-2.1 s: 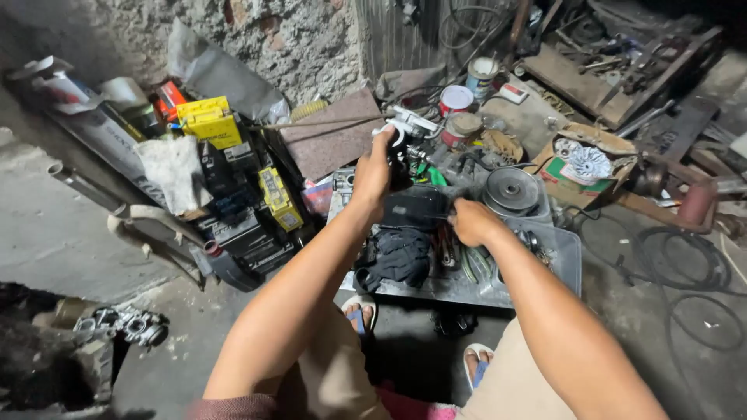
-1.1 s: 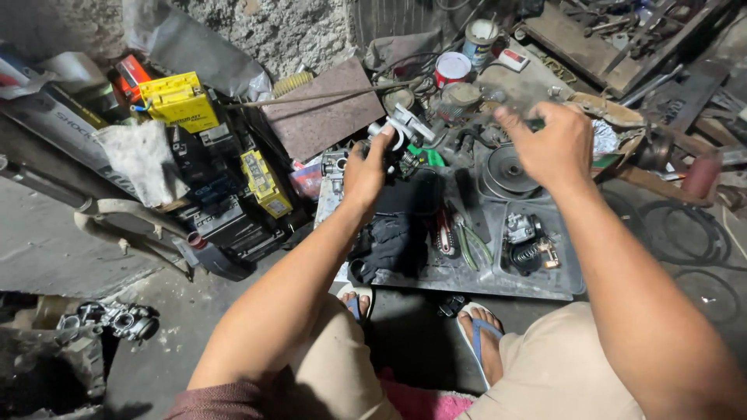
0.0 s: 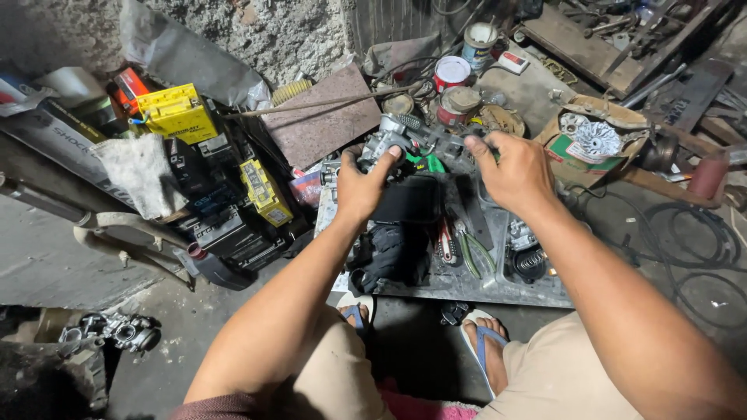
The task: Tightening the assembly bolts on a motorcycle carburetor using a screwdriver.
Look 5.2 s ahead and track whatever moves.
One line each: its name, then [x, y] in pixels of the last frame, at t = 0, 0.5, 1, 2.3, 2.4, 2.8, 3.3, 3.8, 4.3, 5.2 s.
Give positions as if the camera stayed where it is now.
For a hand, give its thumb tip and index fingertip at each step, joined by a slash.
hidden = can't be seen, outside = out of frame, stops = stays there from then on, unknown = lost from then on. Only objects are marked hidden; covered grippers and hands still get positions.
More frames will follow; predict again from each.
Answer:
silver motorcycle carburetor: [384, 146] [374, 137] [381, 144] [384, 142] [390, 141] [387, 137] [375, 142] [373, 146] [380, 148] [363, 152]
gray and green toothbrush: [448, 136] [450, 135] [440, 143] [437, 151] [437, 146] [439, 143] [430, 143] [426, 144] [425, 145] [447, 137]
left hand: [400, 149]/[366, 149] [393, 146]/[354, 146] [411, 165]/[357, 149] [396, 182]/[364, 128] [392, 183]/[375, 132] [388, 173]/[369, 126] [404, 170]/[348, 134] [390, 155]/[351, 151] [365, 150]/[355, 157] [340, 139]/[355, 143]
right hand: [477, 138]/[485, 157] [472, 145]/[487, 156] [460, 150]/[476, 161] [459, 161]/[465, 167] [461, 158]/[468, 165] [460, 157]/[466, 164] [454, 159]/[460, 161] [451, 157]/[456, 160] [449, 158]/[455, 163] [466, 150]/[468, 167]

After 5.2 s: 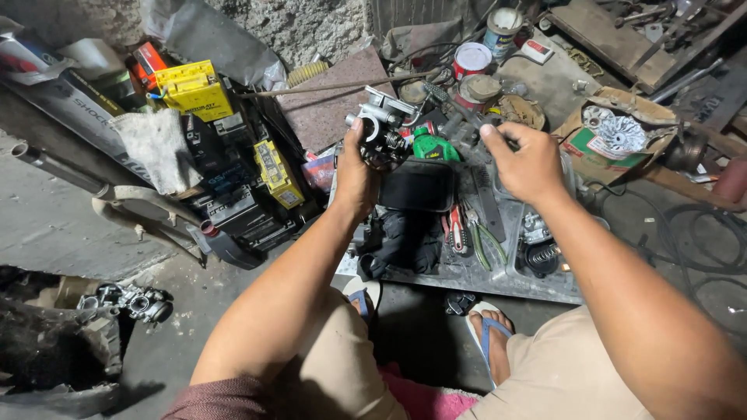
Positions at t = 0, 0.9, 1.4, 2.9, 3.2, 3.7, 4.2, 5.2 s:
gray and green toothbrush: [469, 117] [444, 129] [447, 123] [458, 163] [467, 130] [444, 146] [443, 144] [445, 140]
left hand: [361, 113]/[375, 120] [376, 120]/[379, 126] [366, 115]/[374, 122] [342, 116]/[388, 132] [340, 119]/[388, 132] [340, 117]/[387, 131] stops
right hand: [488, 131]/[489, 148] [468, 140]/[478, 151] [474, 133]/[479, 145] [471, 166]/[492, 173] [482, 139]/[501, 158] [453, 153]/[479, 153] [455, 151]/[482, 169] [467, 144]/[492, 166]

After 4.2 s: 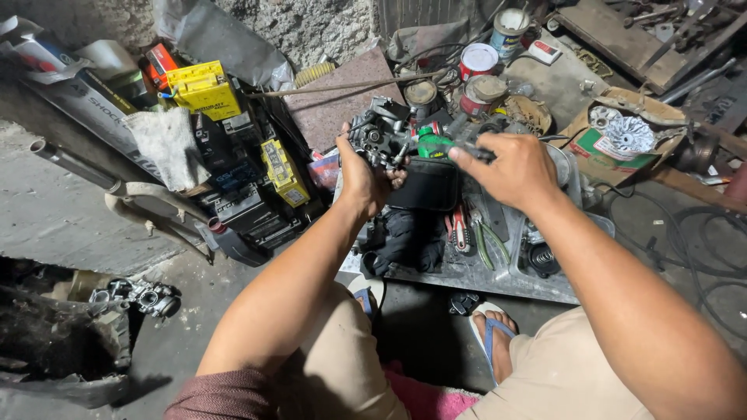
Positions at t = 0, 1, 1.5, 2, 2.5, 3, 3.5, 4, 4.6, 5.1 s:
silver motorcycle carburetor: [381, 134] [377, 133] [375, 132] [381, 134] [389, 134] [395, 131] [392, 130] [389, 129] stops
gray and green toothbrush: [446, 142] [448, 138] [448, 138] [446, 138] [436, 134] [439, 131] [435, 128] [438, 129] [439, 130] [448, 126]
right hand: [458, 149]/[485, 168] [470, 142]/[495, 164] [466, 146]/[492, 162] [462, 148]/[483, 153] [456, 148]/[472, 157] [457, 144]/[471, 162] [456, 145]/[468, 163] [459, 144]/[474, 162] [461, 142]/[479, 153] [464, 138]/[482, 141]

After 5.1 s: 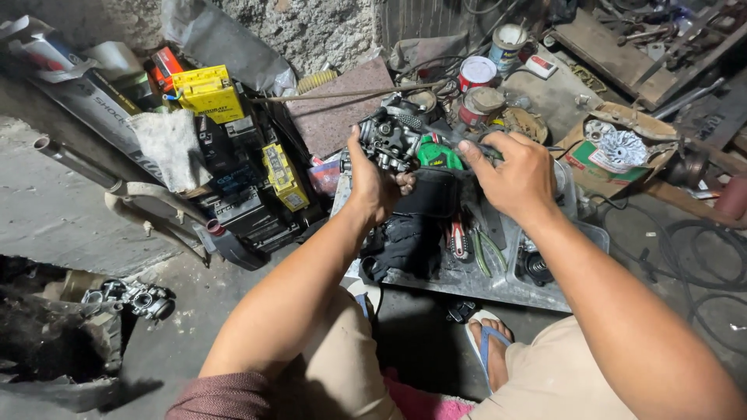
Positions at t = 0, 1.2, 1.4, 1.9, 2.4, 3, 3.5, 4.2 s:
gray and green toothbrush: [449, 136] [452, 134] [456, 135] [458, 133] [465, 132] [456, 134] stops
left hand: [353, 120]/[401, 141] [358, 120]/[411, 144] [344, 121]/[394, 139] [342, 118]/[400, 140] [350, 119]/[405, 141] [355, 120]/[405, 143] [361, 123]/[384, 132] [401, 134]/[385, 137]
right hand: [466, 148]/[483, 151] [466, 146]/[489, 145] [469, 144]/[492, 144] [471, 145]/[494, 146] [477, 141]/[501, 145] [473, 148]/[497, 146] [478, 141]/[501, 151] [474, 145]/[496, 159]

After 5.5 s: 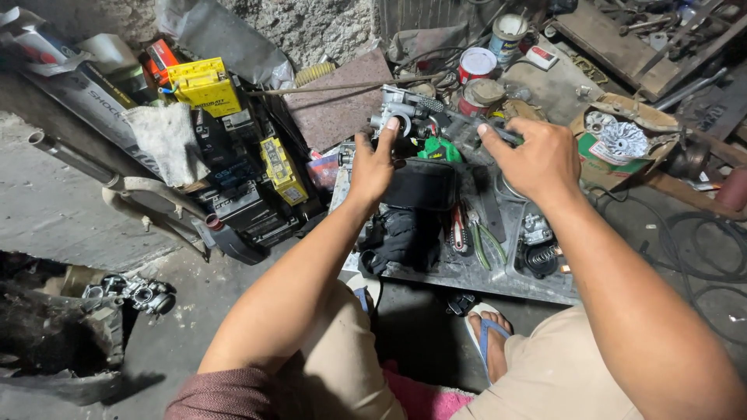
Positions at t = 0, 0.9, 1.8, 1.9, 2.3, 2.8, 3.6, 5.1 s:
silver motorcycle carburetor: [404, 117] [409, 131] [400, 122] [403, 123] [403, 123] [405, 127] [409, 126] [396, 122]
gray and green toothbrush: [468, 120] [458, 129] [451, 132] [449, 130] [452, 132] [456, 127] [456, 120] [465, 188]
left hand: [395, 120]/[381, 132] [436, 162]/[387, 131] [419, 157]/[359, 117] [419, 160]/[362, 115] [419, 162]/[363, 114] [418, 166]/[366, 114] [421, 167]/[375, 115] [416, 155]/[369, 121]
right hand: [488, 135]/[509, 142] [472, 140]/[497, 139] [474, 142]/[489, 151] [473, 139]/[487, 150] [472, 144]/[485, 152] [477, 138]/[490, 147] [471, 133]/[490, 134] [476, 188]/[488, 184]

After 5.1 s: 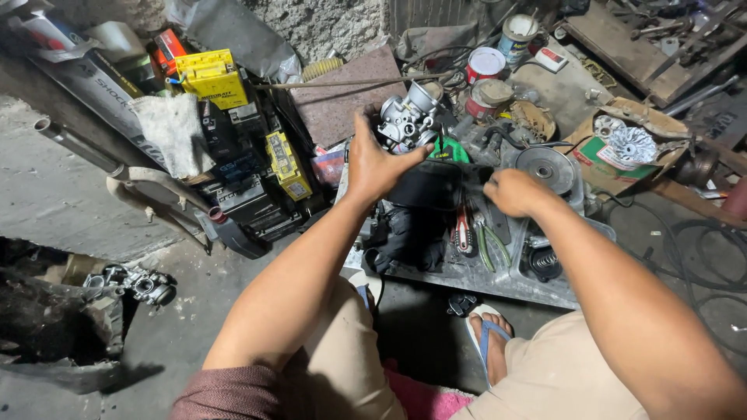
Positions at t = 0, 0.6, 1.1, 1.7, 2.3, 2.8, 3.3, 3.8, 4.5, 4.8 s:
silver motorcycle carburetor: [407, 118] [395, 110] [387, 110] [384, 116] [386, 116] [388, 118] [389, 116] [401, 118] [397, 115] [407, 118]
gray and green toothbrush: [473, 187] [493, 109] [452, 128] [448, 125] [447, 131] [449, 124] [458, 122] [457, 130] [468, 122] [448, 125]
left hand: [426, 152]/[380, 116] [420, 143]/[367, 112] [414, 140]/[356, 116] [412, 141]/[356, 121] [414, 142]/[359, 121] [413, 141]/[361, 125] [405, 146]/[357, 117] [425, 152]/[377, 120] [420, 145]/[366, 118] [430, 153]/[363, 115]
right hand: [485, 187]/[496, 183] [520, 122]/[527, 123] [477, 136]/[487, 138] [481, 139]/[480, 146] [464, 150]/[475, 136] [472, 140]/[480, 137] [492, 139]/[491, 126] [485, 149]/[486, 140] [494, 139]/[502, 134] [470, 142]/[476, 137]

